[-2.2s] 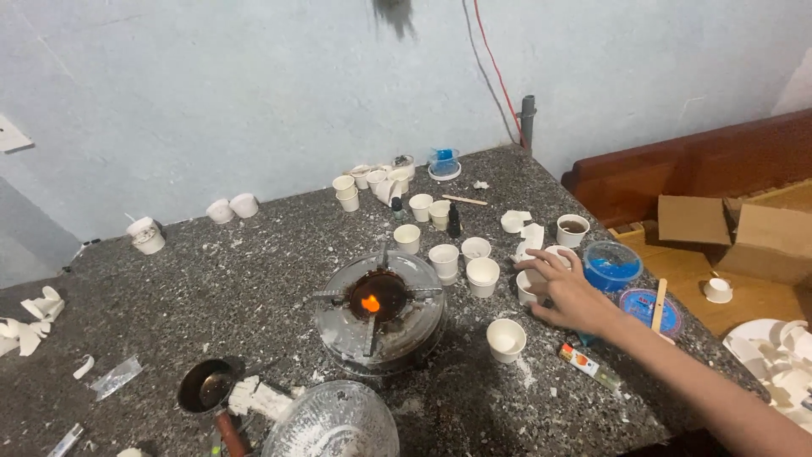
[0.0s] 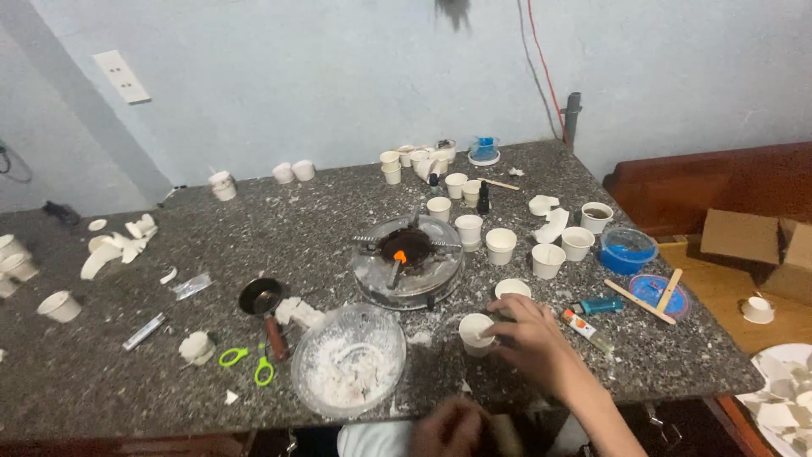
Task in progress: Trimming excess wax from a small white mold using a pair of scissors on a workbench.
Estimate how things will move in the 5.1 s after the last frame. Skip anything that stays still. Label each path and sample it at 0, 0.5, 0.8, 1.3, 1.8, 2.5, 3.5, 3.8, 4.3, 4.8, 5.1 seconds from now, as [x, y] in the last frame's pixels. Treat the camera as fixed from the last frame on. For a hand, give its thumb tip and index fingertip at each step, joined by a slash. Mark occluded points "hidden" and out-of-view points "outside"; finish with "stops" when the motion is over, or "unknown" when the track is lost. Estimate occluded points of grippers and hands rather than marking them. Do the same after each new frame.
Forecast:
small white paper cup mold with wax: [477, 334] [472, 347] [484, 375] [478, 382] [471, 383] [443, 376] [444, 382] [439, 383] [446, 382] stops
right hand: [496, 355]/[484, 339] [485, 354]/[487, 353] [503, 385]/[501, 382] [499, 387]/[501, 393] [492, 389]/[493, 392] [510, 388]/[529, 352] [525, 359]/[528, 361] [523, 363]/[522, 352] [539, 377]/[534, 360] [551, 376]/[547, 358] [548, 373]/[545, 390]

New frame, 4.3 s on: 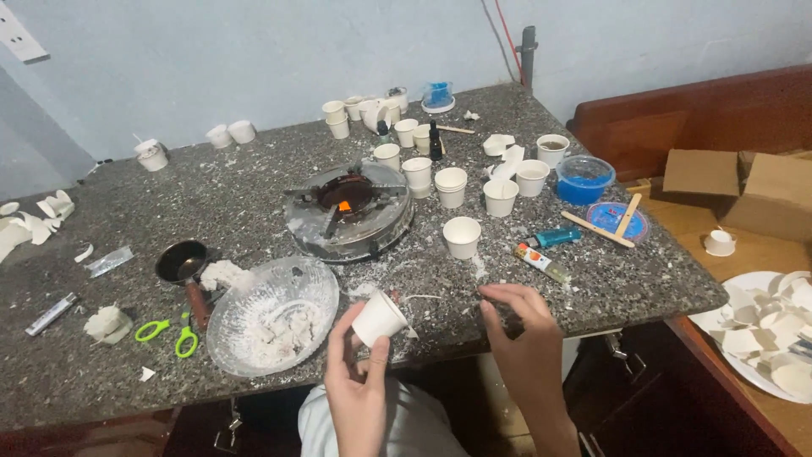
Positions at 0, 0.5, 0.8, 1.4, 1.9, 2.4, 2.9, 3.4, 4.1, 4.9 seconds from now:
small white paper cup mold with wax: [378, 319] [384, 320] [382, 319] hidden hidden hidden [306, 340] [338, 326] [352, 333] [360, 327]
green-handled scissors: [173, 333] [173, 333] [173, 333] [173, 333] [163, 304] [123, 257] [422, 195] [477, 274] [394, 338] [396, 346]
left hand: [384, 338]/[364, 307] [388, 335]/[369, 307] [386, 335]/[365, 308] [357, 354]/[344, 334] unknown
right hand: [485, 306]/[480, 289] [499, 303]/[495, 285] [497, 301]/[494, 321] [229, 310]/[226, 298] [161, 335]/[181, 323] [124, 274]/[136, 291] [424, 235]/[421, 247] [454, 328]/[451, 326] [411, 360]/[414, 361] [392, 368]/[412, 365]

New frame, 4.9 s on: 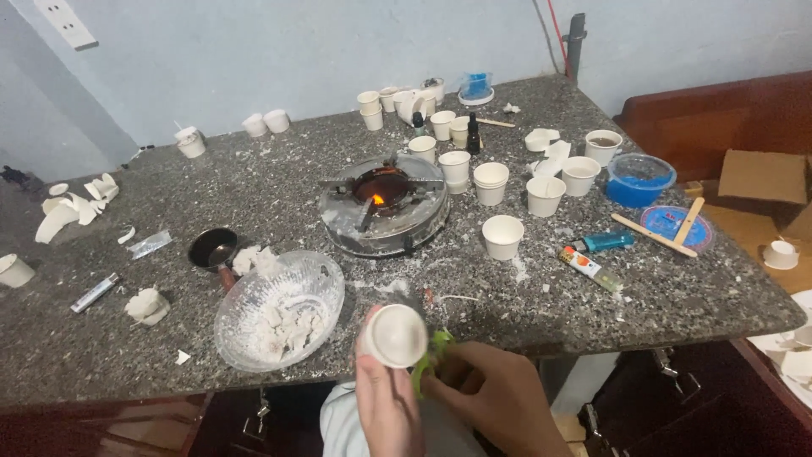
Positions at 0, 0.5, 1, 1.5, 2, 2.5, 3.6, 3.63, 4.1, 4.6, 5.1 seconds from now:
small white paper cup mold with wax: [395, 336] [351, 342] [370, 337] [373, 336] [385, 334] [389, 338] [388, 354] [388, 354] [390, 349] [397, 349] [388, 341]
green-handled scissors: [429, 355] [467, 353] [491, 352] [450, 380] [459, 378] [458, 381] [454, 388] [455, 388] stops
left hand: [359, 358]/[373, 315] [327, 362]/[329, 323] [345, 354]/[351, 319] [353, 354]/[346, 316] [384, 350]/[351, 314] [378, 350]/[358, 313] [373, 361]/[371, 320] [370, 362]/[370, 320] [370, 359]/[363, 315] [381, 360]/[378, 318] [372, 359]/[357, 315]
right hand: [427, 382]/[448, 380] [449, 369]/[453, 384] [462, 374]/[462, 356] [460, 408]/[499, 414] [477, 409]/[512, 414] [469, 408]/[518, 427] [474, 423]/[511, 429] [479, 423]/[514, 428] [470, 421]/[520, 430] [467, 430]/[516, 437] [439, 413]/[513, 432]

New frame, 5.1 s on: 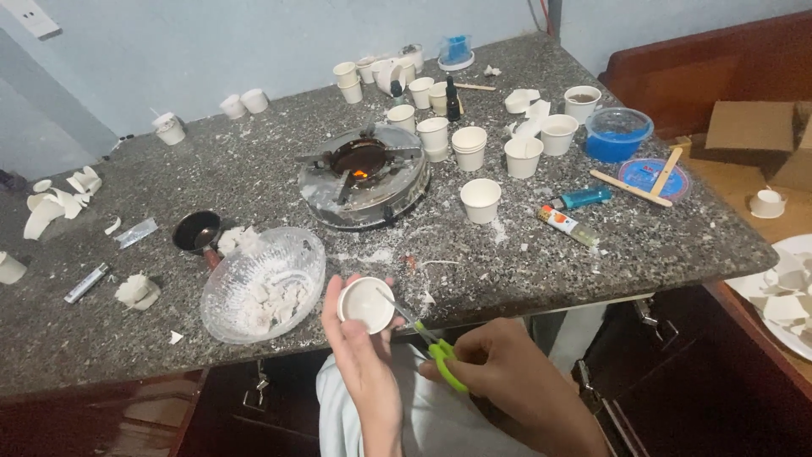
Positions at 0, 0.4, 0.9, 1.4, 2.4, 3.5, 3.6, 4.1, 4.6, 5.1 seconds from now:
small white paper cup mold with wax: [365, 305] [368, 308] [337, 307] [350, 308] [348, 338] [347, 321] [348, 319] [346, 290] [367, 274] [351, 291]
green-handled scissors: [431, 343] [426, 350] [446, 328] [429, 354] [443, 381] [430, 362] [431, 360] [419, 338] [469, 297] [439, 313]
left hand: [348, 321]/[335, 282] [353, 320]/[334, 281] [315, 320]/[322, 283] [350, 317]/[329, 290] [320, 336]/[369, 316] [337, 327]/[341, 301] [338, 325]/[342, 299] [320, 291]/[361, 271] [362, 277]/[374, 277] [375, 295]/[329, 276]
right hand: [418, 369]/[487, 380] [439, 383]/[483, 390] [455, 354]/[503, 359] [430, 376]/[492, 381] [459, 408]/[500, 425] [435, 389]/[497, 385] [438, 379]/[497, 382] [432, 357]/[473, 366] [463, 313]/[455, 320] [442, 334]/[467, 356]

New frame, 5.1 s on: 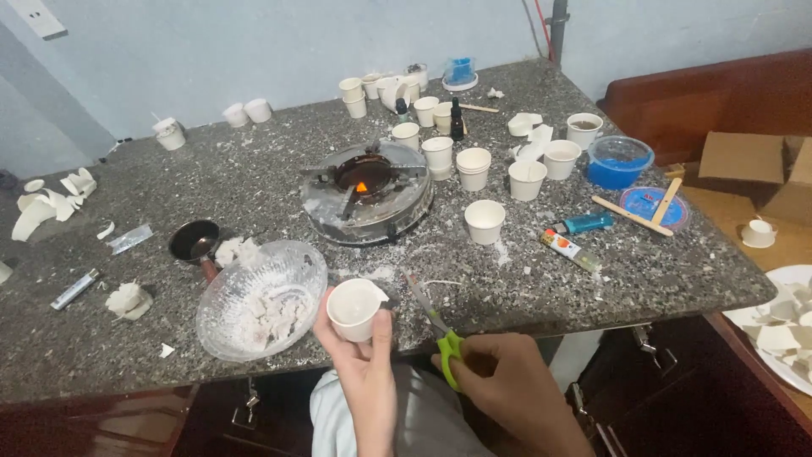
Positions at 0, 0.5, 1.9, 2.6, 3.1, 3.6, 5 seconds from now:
green-handled scissors: [443, 335] [446, 345] [434, 351] [459, 352] [487, 269] [468, 241] [478, 258]
left hand: [380, 315]/[332, 293] [381, 317]/[340, 294] [385, 320]/[354, 302] [348, 322]/[342, 296] [362, 320]/[334, 291] [367, 316]/[332, 287] [331, 322]/[372, 297]
right hand: [446, 358]/[471, 381] [451, 373]/[496, 379] [443, 378]/[480, 390] [454, 380]/[460, 383] [518, 277]/[516, 283] [506, 248]/[498, 257] [392, 332]/[417, 355]

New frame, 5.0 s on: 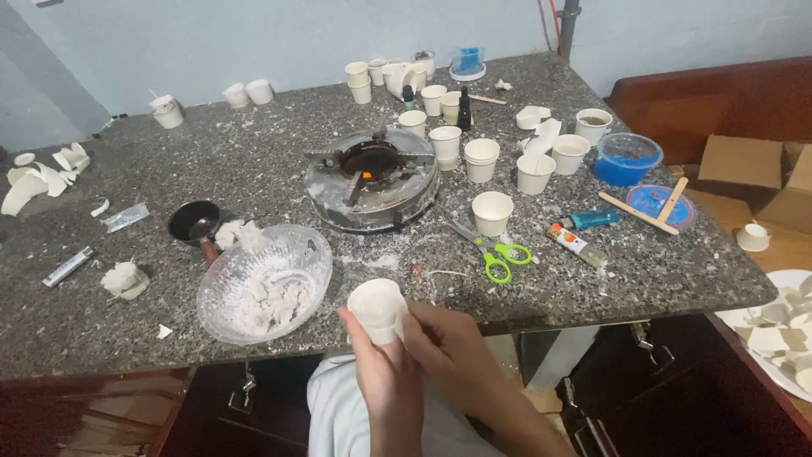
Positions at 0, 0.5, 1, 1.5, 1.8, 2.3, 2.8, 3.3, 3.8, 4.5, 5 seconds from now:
small white paper cup mold with wax: [378, 310] [393, 303] [390, 330] [399, 330] [406, 297] [401, 314] [401, 330] [413, 292] [414, 318] [411, 320] [422, 295]
left hand: [342, 310]/[384, 287] [361, 310]/[373, 283] [380, 312]/[399, 320] [378, 314]/[395, 310] [393, 299]/[389, 293] [375, 308]/[409, 306] [369, 314]/[402, 333] [388, 303]/[394, 288] [407, 309]/[417, 300] [383, 309]/[400, 278] [411, 294]/[407, 262]
right hand: [406, 322]/[432, 345] [410, 297]/[433, 327] [405, 318]/[425, 356] [404, 310]/[438, 331] [415, 284]/[440, 320] [420, 305]/[435, 335] [421, 320]/[442, 353] [433, 291]/[451, 330] [441, 312]/[433, 322] [442, 298]/[441, 341] [441, 290]/[463, 322]

